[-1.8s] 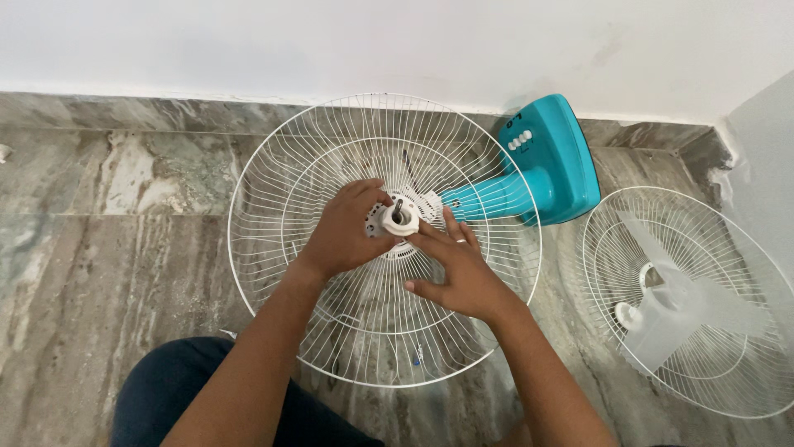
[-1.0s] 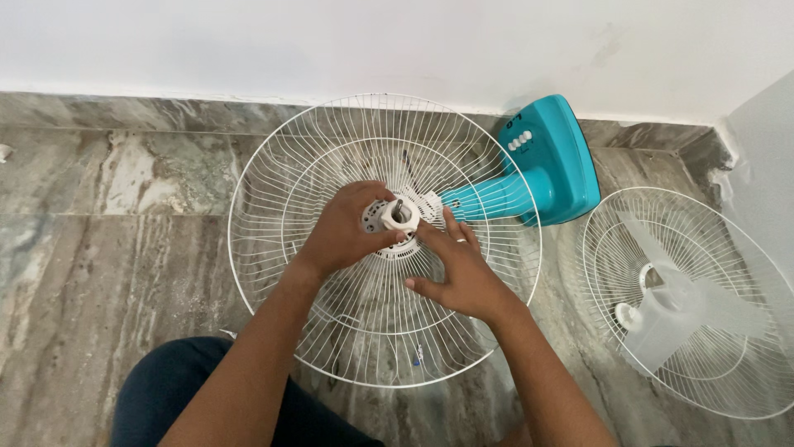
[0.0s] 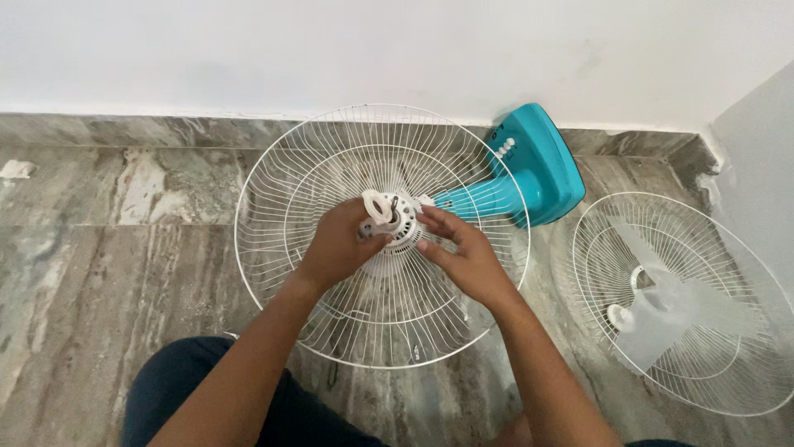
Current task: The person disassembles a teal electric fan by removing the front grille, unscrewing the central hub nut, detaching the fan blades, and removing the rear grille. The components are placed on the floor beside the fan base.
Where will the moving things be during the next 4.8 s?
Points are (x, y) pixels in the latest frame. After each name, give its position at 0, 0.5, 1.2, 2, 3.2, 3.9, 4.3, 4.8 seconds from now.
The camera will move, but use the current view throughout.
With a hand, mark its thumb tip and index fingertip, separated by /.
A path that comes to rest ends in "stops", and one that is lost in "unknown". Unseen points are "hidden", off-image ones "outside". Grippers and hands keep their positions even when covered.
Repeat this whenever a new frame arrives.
white plastic ring nut: (377, 207) (383, 215) (494, 210) (697, 296) (653, 320) stops
left hand: (391, 238)/(388, 213) (394, 249)/(390, 217) (490, 237)/(489, 215) (672, 295)/(687, 268) (644, 239)/(644, 210) (367, 199)/(366, 178) (376, 229)/(372, 195) (366, 246)/(365, 204)
right hand: (417, 245)/(423, 205) (403, 253)/(409, 210) (499, 227)/(496, 197) (711, 301)/(708, 300) (707, 255)/(704, 249) (397, 232)/(390, 211) (390, 240)/(388, 208) (400, 228)/(402, 203)

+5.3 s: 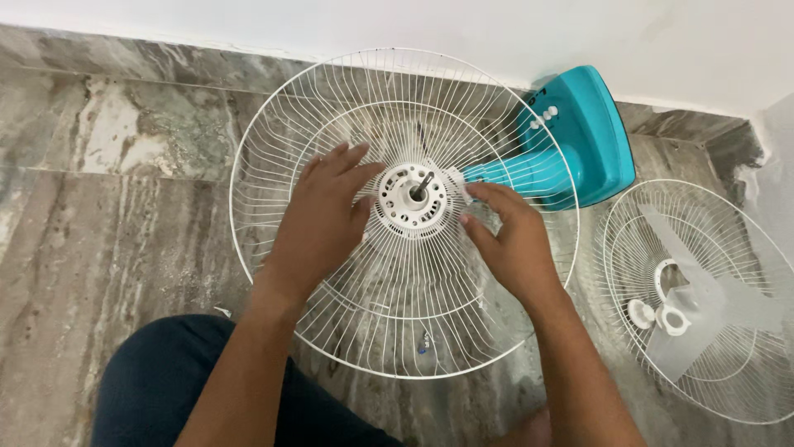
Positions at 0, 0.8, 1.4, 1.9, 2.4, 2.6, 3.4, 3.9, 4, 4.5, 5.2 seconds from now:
white wire rear grille with perforated hub: (411, 200) (419, 197) (544, 186) (771, 268) (782, 320) (752, 319) (721, 312) stops
left hand: (372, 200)/(380, 162) (276, 208)/(236, 163) (374, 188)/(339, 113) (637, 209)/(646, 148) (694, 263)/(703, 208) (675, 263)/(682, 215) (730, 278)/(770, 222) (616, 228)/(642, 151) (566, 219)/(585, 144) (453, 231)/(451, 194) (453, 239)/(449, 198)
right hand: (462, 216)/(471, 186) (547, 221)/(570, 192) (705, 239)/(732, 210) outside outside outside outside (689, 281)/(743, 242) (634, 278)/(678, 232) (474, 278)/(483, 228) (476, 260)/(481, 219)

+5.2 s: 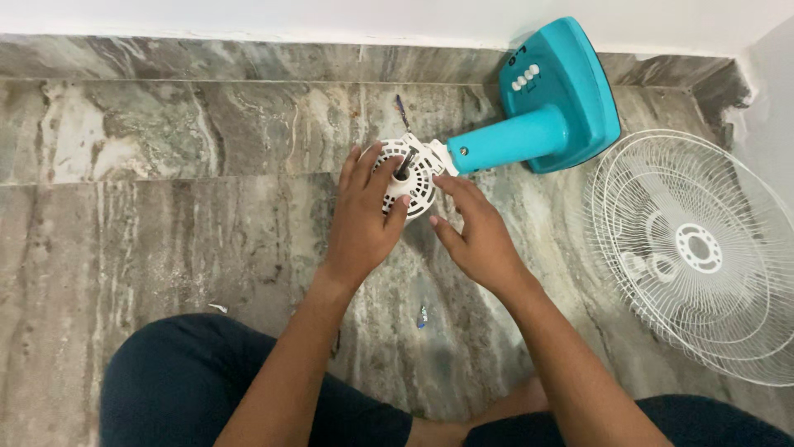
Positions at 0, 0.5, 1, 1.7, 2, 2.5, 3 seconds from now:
yellow screwdriver: (515, 265) (515, 265) (515, 265) (508, 255) (510, 212) (509, 167) (493, 163)
left hand: (408, 201)/(398, 158) (411, 225)/(398, 164) (453, 232)/(456, 178) (464, 250)/(478, 233) (432, 223)/(444, 202) (405, 206)/(379, 152) (425, 233)/(371, 159)
right hand: (433, 220)/(434, 176) (480, 194)/(473, 171) (512, 205)/(512, 199) (509, 260)/(518, 253) (512, 216)/(514, 212) (506, 177)/(516, 168) (495, 174)/(511, 143)

